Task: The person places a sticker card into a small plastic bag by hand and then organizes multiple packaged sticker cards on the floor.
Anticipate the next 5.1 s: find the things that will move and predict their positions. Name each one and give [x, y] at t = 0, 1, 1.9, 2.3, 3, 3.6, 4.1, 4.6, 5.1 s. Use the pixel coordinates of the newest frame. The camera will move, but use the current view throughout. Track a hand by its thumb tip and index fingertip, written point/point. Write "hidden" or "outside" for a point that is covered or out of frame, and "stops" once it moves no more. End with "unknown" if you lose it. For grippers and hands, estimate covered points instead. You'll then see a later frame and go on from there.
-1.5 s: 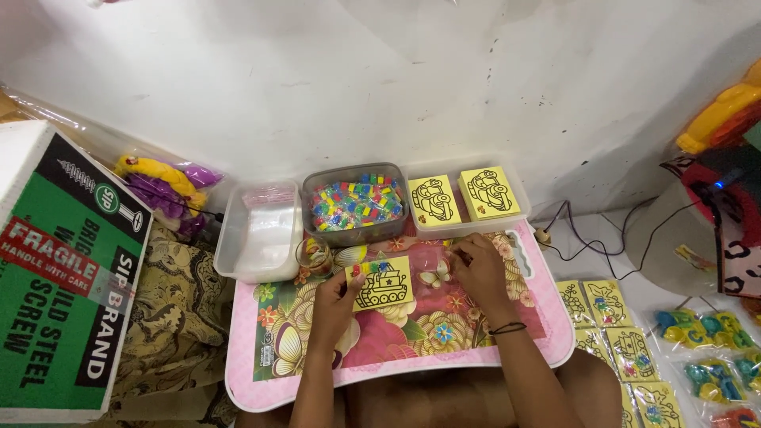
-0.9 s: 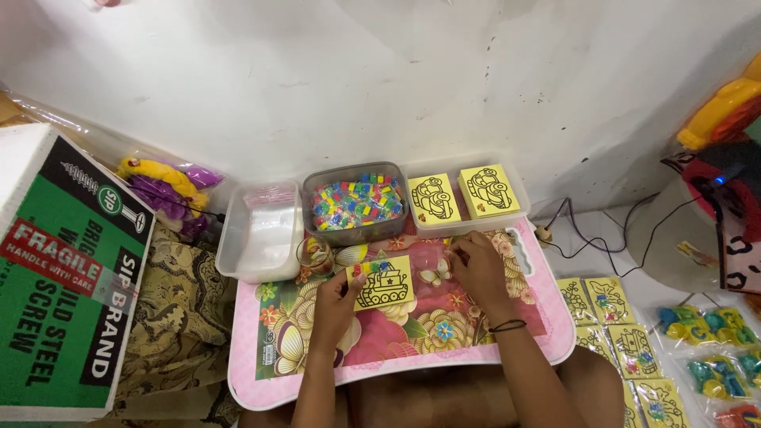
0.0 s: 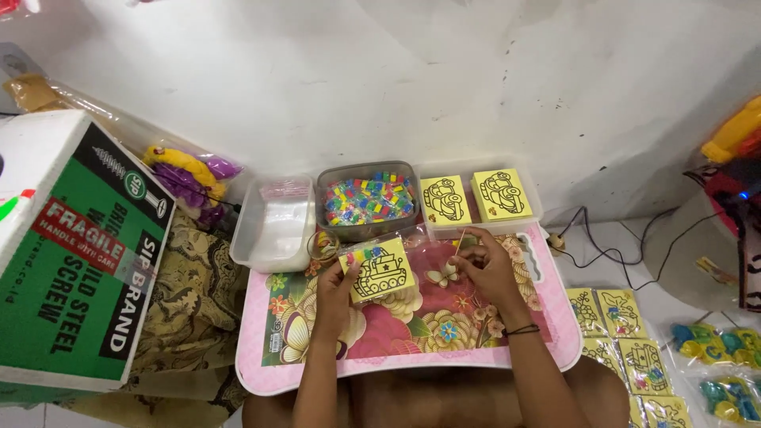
left hand: [355, 264]/[362, 263] [353, 263]/[359, 265] [355, 262]/[361, 263] [356, 264]/[361, 263] [359, 262]/[365, 263] [358, 262]/[366, 263] [360, 263]/[368, 264] [365, 267]/[373, 269] [376, 281]/[375, 265]
right hand: [454, 261]/[462, 229] [447, 275]/[451, 269] [458, 253]/[452, 248] [458, 255]/[459, 253] [457, 247]/[458, 242] [408, 269]/[412, 263] [407, 277]/[408, 267] [409, 284]/[409, 276] [408, 283]/[408, 276]

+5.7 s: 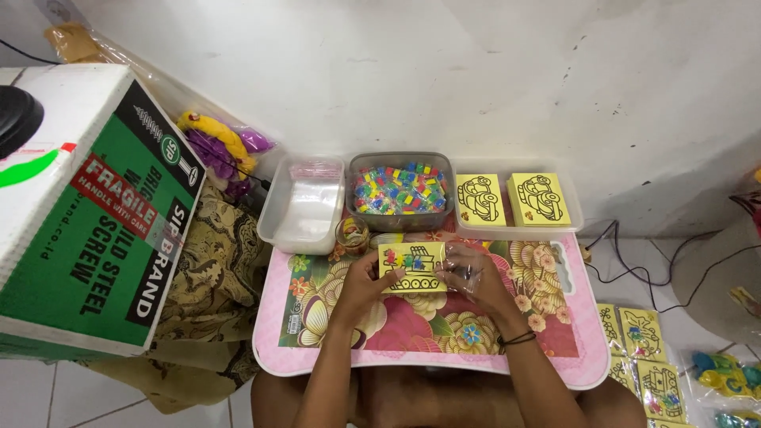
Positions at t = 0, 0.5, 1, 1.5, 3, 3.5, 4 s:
yellow tank sticker card in clear bag: [413, 267] [411, 268] [414, 269] [415, 270] [411, 254] [451, 268] [448, 285]
left hand: [402, 274]/[399, 254] [404, 275]/[401, 260] [403, 272]/[405, 261] [403, 270]/[405, 259] [402, 261]/[399, 252] [438, 287]/[442, 288] [435, 275]/[432, 259]
right hand: [437, 282]/[438, 273] [433, 273]/[427, 274] [440, 274]/[424, 265] [433, 286]/[429, 268] [493, 240]/[477, 262] [472, 261]/[472, 258] [459, 269]/[459, 275]

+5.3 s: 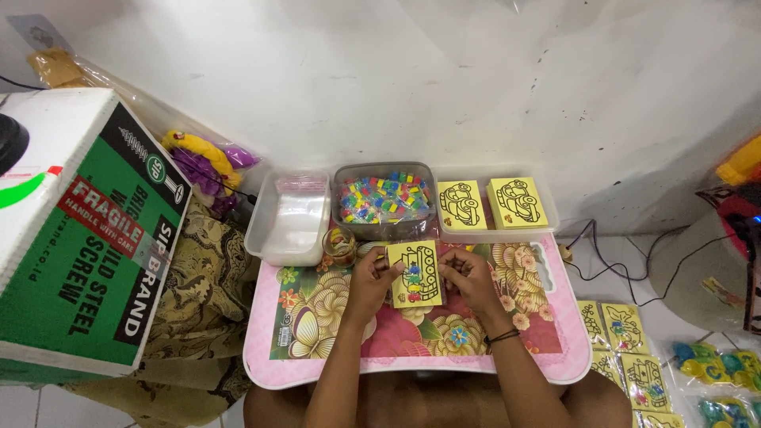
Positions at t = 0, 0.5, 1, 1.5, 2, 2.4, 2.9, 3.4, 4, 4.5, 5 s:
yellow tank sticker card in clear bag: [414, 275] [419, 279] [422, 280] [422, 281] [423, 283] [422, 286] [420, 286] [424, 275] [474, 265] [680, 323] [729, 406]
left hand: [402, 265]/[399, 254] [409, 269]/[406, 258] [396, 263]/[396, 251] [396, 262]/[398, 245] [394, 256]/[400, 253] [395, 259]/[402, 263] [381, 252]/[398, 252] [399, 257]/[403, 266] [402, 256]/[407, 273] [384, 260]/[384, 269] [390, 270]/[389, 278]
right hand: [440, 266]/[439, 267] [439, 269]/[445, 229] [439, 269]/[441, 227] [436, 269]/[432, 243] [434, 269]/[437, 250] [446, 255]/[441, 258] [444, 258]/[440, 259] [444, 254]/[443, 255] [493, 248]/[493, 251] [720, 320]/[706, 312] outside

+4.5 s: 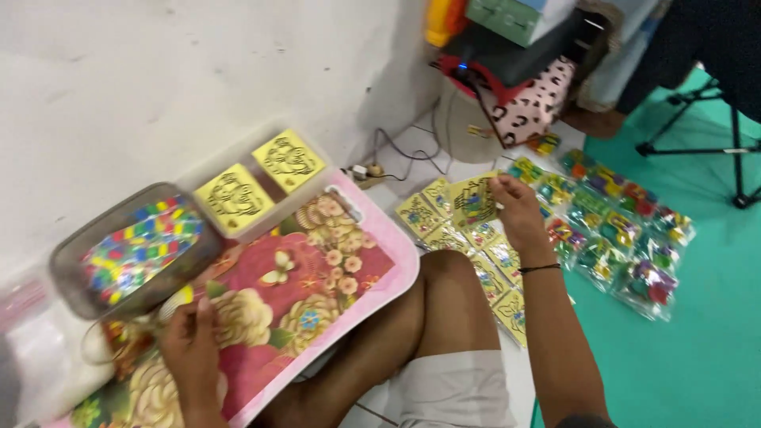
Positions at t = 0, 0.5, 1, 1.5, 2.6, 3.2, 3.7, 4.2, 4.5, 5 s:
yellow tank sticker card in clear bag: [474, 200] [538, 235] [540, 256] [517, 264] stops
left hand: [203, 305]/[213, 312] [223, 308]/[229, 314] [207, 314]/[211, 324] [203, 313]/[207, 323] stops
right hand: [494, 182]/[486, 181] [554, 218]/[561, 220] [551, 240]/[554, 251] [521, 248]/[528, 251] [504, 278]/[504, 257] [497, 283]/[501, 264] [489, 305]/[484, 274] stops

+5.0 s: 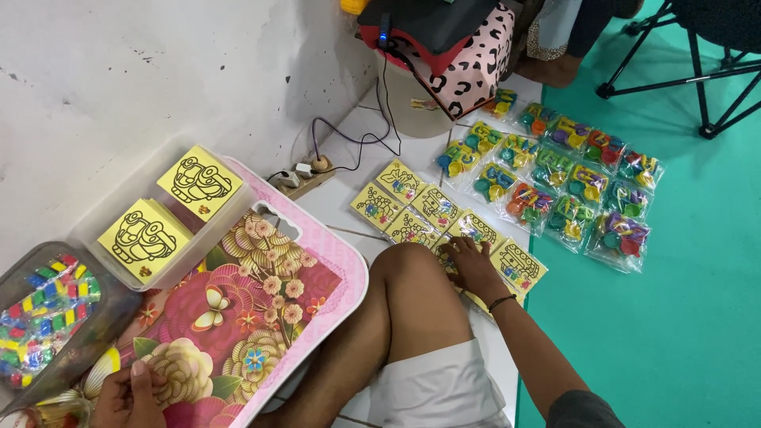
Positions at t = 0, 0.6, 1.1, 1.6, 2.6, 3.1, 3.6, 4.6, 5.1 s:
left hand: [137, 368]/[144, 375] [134, 370]/[143, 377] [132, 371]/[141, 378] [127, 372]/[136, 380] [90, 349]/[111, 368] [109, 353]/[124, 366] [120, 356]/[138, 373] [127, 355]/[134, 363] [130, 358]/[138, 366]
right hand: [452, 276]/[444, 248] [452, 277]/[443, 247] [449, 275]/[443, 246] [460, 268]/[460, 241] [511, 267]/[506, 242] [518, 265]/[505, 240] [519, 268]/[510, 238] [490, 296]/[490, 263] [493, 292]/[496, 259]

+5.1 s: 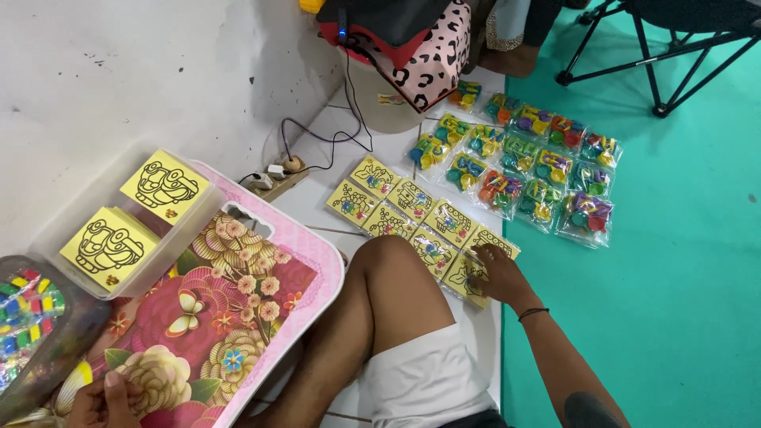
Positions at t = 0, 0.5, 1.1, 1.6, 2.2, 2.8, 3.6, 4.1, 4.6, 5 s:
empty clear plastic bag: hidden hidden hidden hidden outside outside [57, 425] [71, 389] [76, 365] [89, 365]
left hand: [108, 378]/[118, 386] [140, 382]/[152, 382] [155, 371]/[119, 352] outside outside outside outside outside/[1, 396] outside/[50, 382] [49, 408]/[60, 401]
right hand: [474, 280]/[474, 248] [435, 247]/[425, 221] [181, 344]/[154, 339] [187, 323]/[177, 325] [131, 319]/[129, 317] [80, 355]/[73, 358] [89, 323]/[74, 354] [106, 334]/[105, 324] [106, 297]/[107, 286] [99, 295]/[103, 295]

